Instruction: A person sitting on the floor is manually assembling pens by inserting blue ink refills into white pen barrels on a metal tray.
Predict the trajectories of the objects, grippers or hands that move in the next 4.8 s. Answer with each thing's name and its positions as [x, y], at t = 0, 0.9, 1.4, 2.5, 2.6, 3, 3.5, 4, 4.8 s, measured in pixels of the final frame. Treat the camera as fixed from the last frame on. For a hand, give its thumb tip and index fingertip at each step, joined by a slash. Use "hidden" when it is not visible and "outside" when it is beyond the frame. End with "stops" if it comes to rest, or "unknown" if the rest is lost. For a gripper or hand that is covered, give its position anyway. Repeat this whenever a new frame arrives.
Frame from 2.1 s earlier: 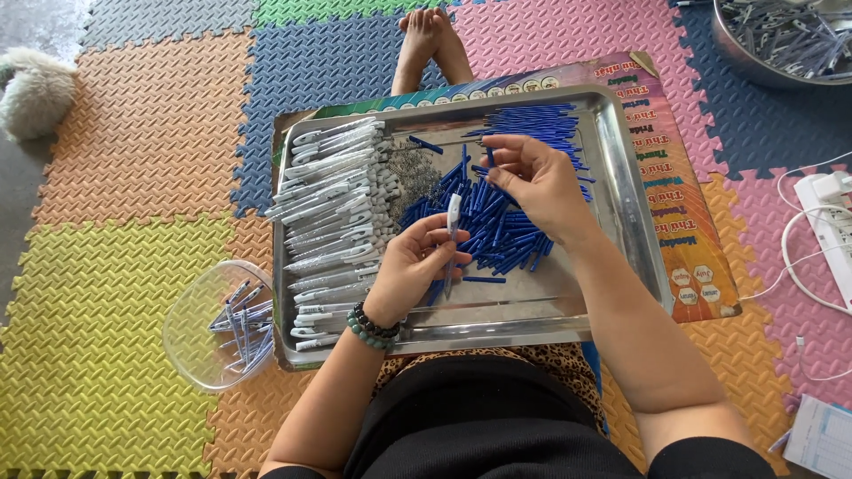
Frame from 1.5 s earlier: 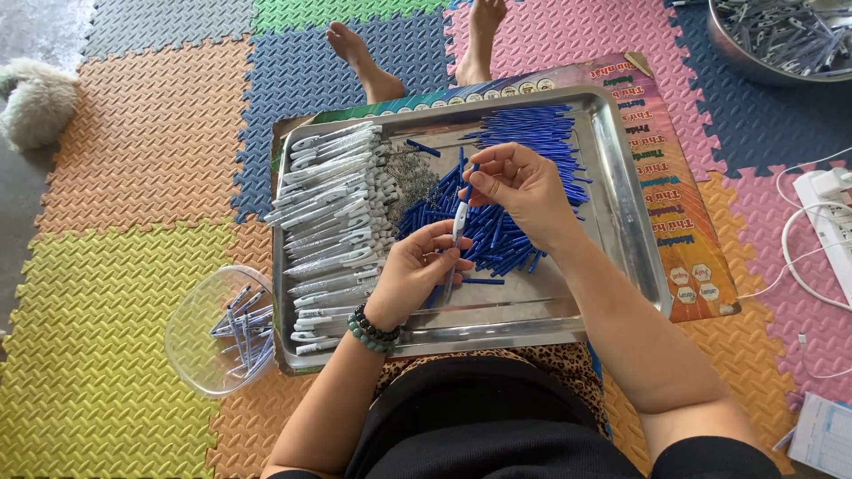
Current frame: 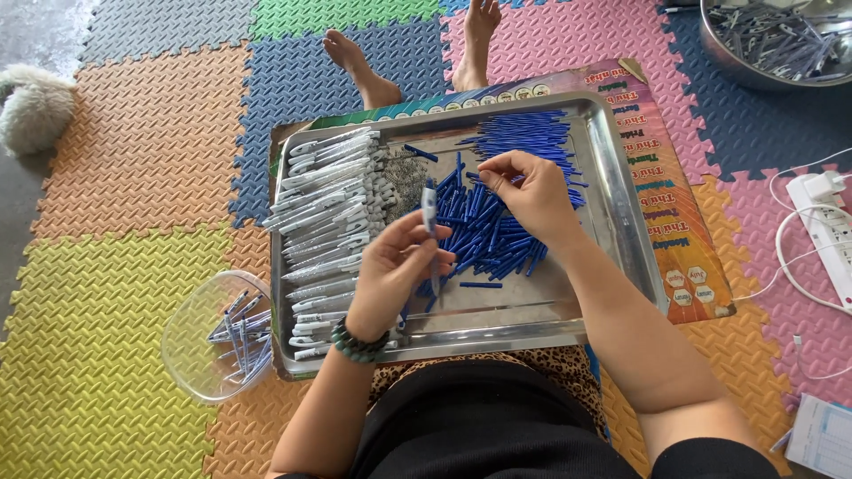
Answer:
left hand: [419, 243]/[411, 209] [271, 266]/[272, 255] [336, 254]/[341, 241] [440, 248]/[445, 232] [437, 249]/[442, 232] [436, 251]/[441, 233] [436, 248]/[440, 233] [438, 247]/[440, 230] [428, 239]/[430, 220]
right hand: [470, 187]/[465, 181] [464, 194]/[464, 191] [465, 189]/[459, 174] [478, 181]/[471, 179] [510, 168]/[507, 166] [527, 201]/[526, 200] [525, 191]/[525, 191] [498, 172]/[493, 174] [454, 207]/[447, 200]

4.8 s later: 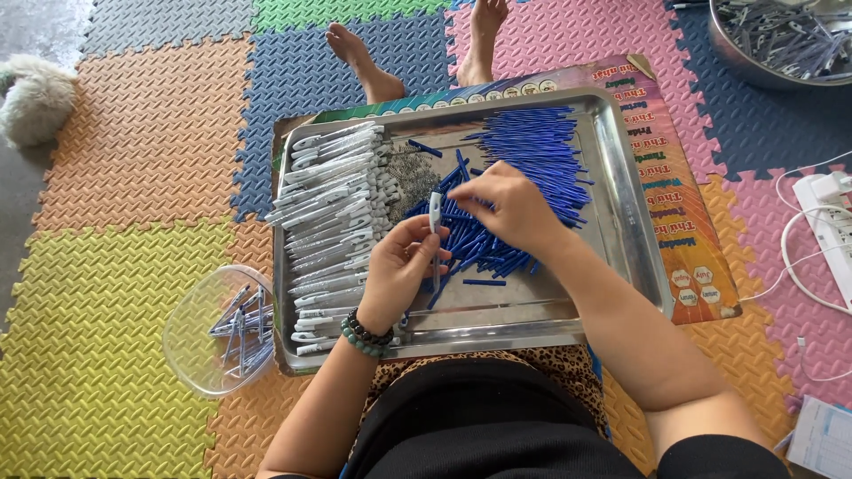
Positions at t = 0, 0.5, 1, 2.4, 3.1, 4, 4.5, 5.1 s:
white pen barrel: [435, 239] [450, 250] [453, 255] stops
left hand: [433, 237]/[436, 218] [450, 252]/[427, 199] [450, 258]/[437, 206] [458, 263]/[462, 230] stops
right hand: [460, 205]/[453, 198] [475, 210]/[458, 197] [476, 209]/[465, 167] [484, 190]/[477, 180] [477, 198]/[473, 196] [473, 208]/[470, 206] [472, 209]/[470, 207] [471, 208]/[477, 210]

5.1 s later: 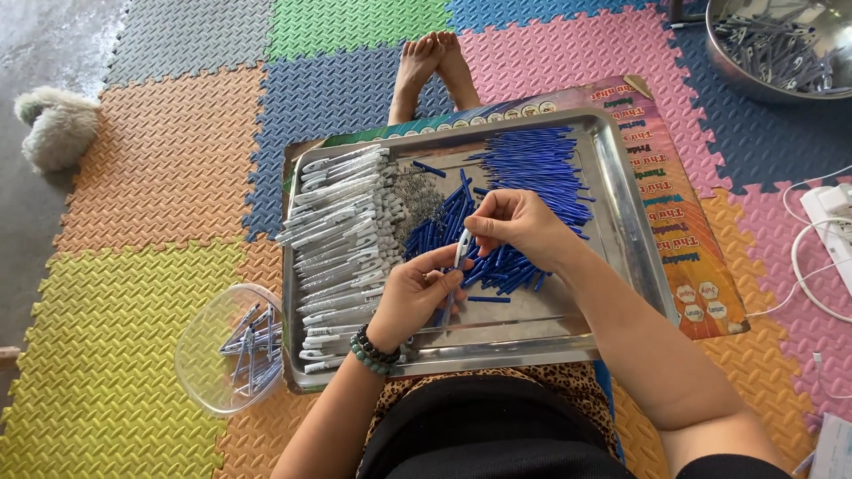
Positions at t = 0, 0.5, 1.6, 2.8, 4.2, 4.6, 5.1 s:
white pen barrel: [455, 269] [455, 268] [427, 265] hidden hidden hidden hidden
left hand: [457, 274]/[458, 244] [458, 272]/[460, 243] [424, 266]/[423, 233] [354, 293]/[362, 286] [466, 237]/[467, 210] stops
right hand: [469, 222]/[475, 224] [472, 218]/[468, 221] [482, 193]/[482, 195] [459, 236]/[463, 253] [488, 185]/[491, 173] [484, 197]/[485, 184] [481, 200]/[482, 187]

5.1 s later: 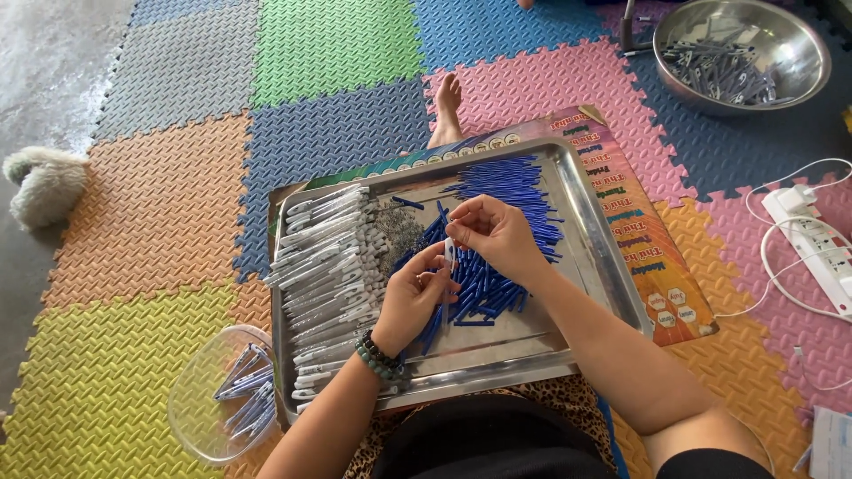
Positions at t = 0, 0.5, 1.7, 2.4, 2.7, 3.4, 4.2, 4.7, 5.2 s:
thin blue ink refill: hidden hidden hidden [471, 213] [474, 215] [458, 238] hidden hidden hidden
left hand: [445, 270]/[443, 241] [444, 269]/[444, 239] [427, 258]/[431, 230] [432, 261]/[438, 235] [435, 264]/[443, 238] [446, 273]/[454, 245] [428, 264]/[427, 228] [438, 272]/[442, 236] [447, 279]/[454, 243]
right hand: [453, 229]/[453, 217] [452, 228]/[452, 220] [503, 232]/[505, 233] [493, 199]/[485, 200] [493, 197]/[485, 200] [459, 223]/[464, 218] [467, 250]/[464, 245] [458, 238]/[449, 234] [466, 223]/[457, 208]

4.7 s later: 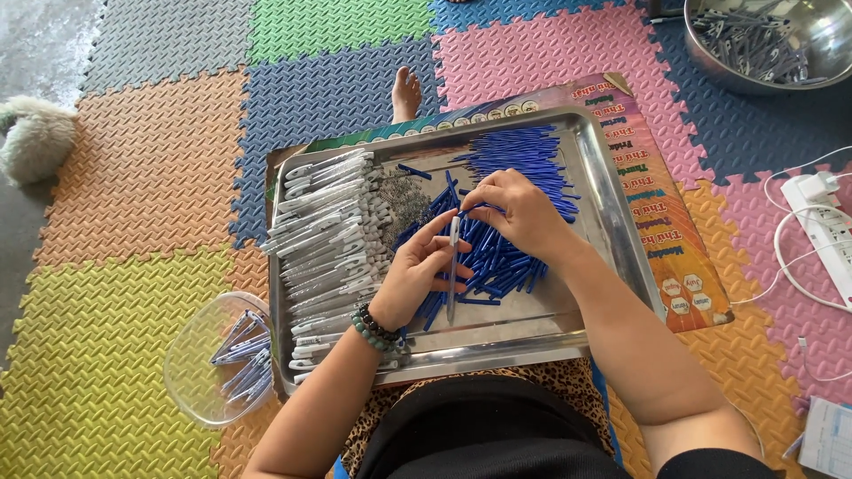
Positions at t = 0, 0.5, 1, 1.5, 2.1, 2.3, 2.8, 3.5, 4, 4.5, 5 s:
white pen barrel: [453, 263] [460, 268] [462, 266] [462, 266] [461, 265] [461, 265] [461, 268] [440, 258] [190, 265] hidden hidden
left hand: [447, 247]/[452, 210] [456, 255]/[465, 219] [459, 253]/[469, 228] [461, 254]/[469, 229] [456, 251]/[465, 226] [457, 250]/[465, 226] [458, 252]/[468, 229] [431, 237]/[440, 211] [203, 284]/[179, 256] [306, 299]/[306, 284] [337, 303]/[342, 291]
right hand: [471, 213]/[461, 208] [480, 197]/[471, 181] [482, 190]/[479, 179] [479, 194]/[481, 190] [469, 206]/[471, 208] [469, 210]/[472, 211] [470, 214]/[470, 215] [470, 200]/[470, 200] [431, 225]/[434, 222] [446, 223]/[449, 220] [447, 218]/[435, 207]

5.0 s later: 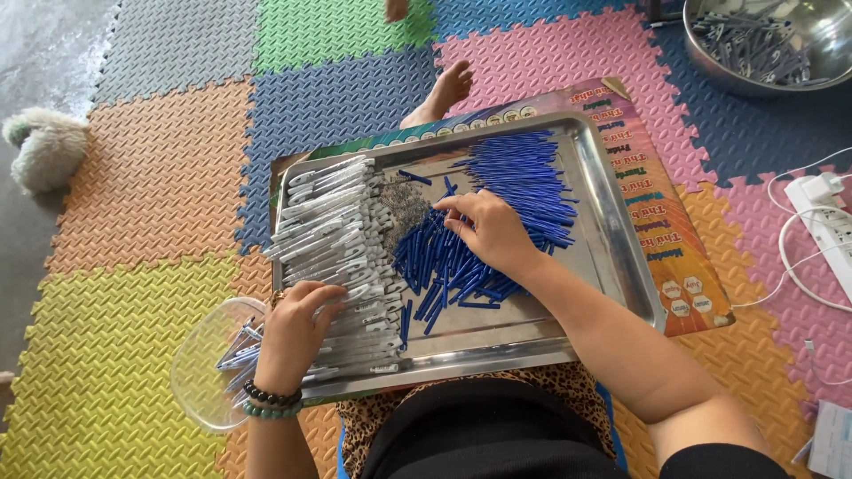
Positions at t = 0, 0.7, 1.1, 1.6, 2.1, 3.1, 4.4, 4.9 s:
left hand: [340, 306]/[344, 293] [448, 242]/[445, 203] [454, 251]/[451, 212] [451, 249]/[450, 213] [442, 240]/[438, 209] [446, 244]/[445, 216] [451, 252]/[452, 221] [443, 250]/[425, 197]
right hand: [448, 220]/[435, 209] [467, 188]/[471, 169] [462, 204]/[459, 193] [460, 208]/[455, 204] [531, 175]/[532, 175] [532, 192]/[533, 191] [470, 198]/[470, 192] [478, 188]/[469, 173]

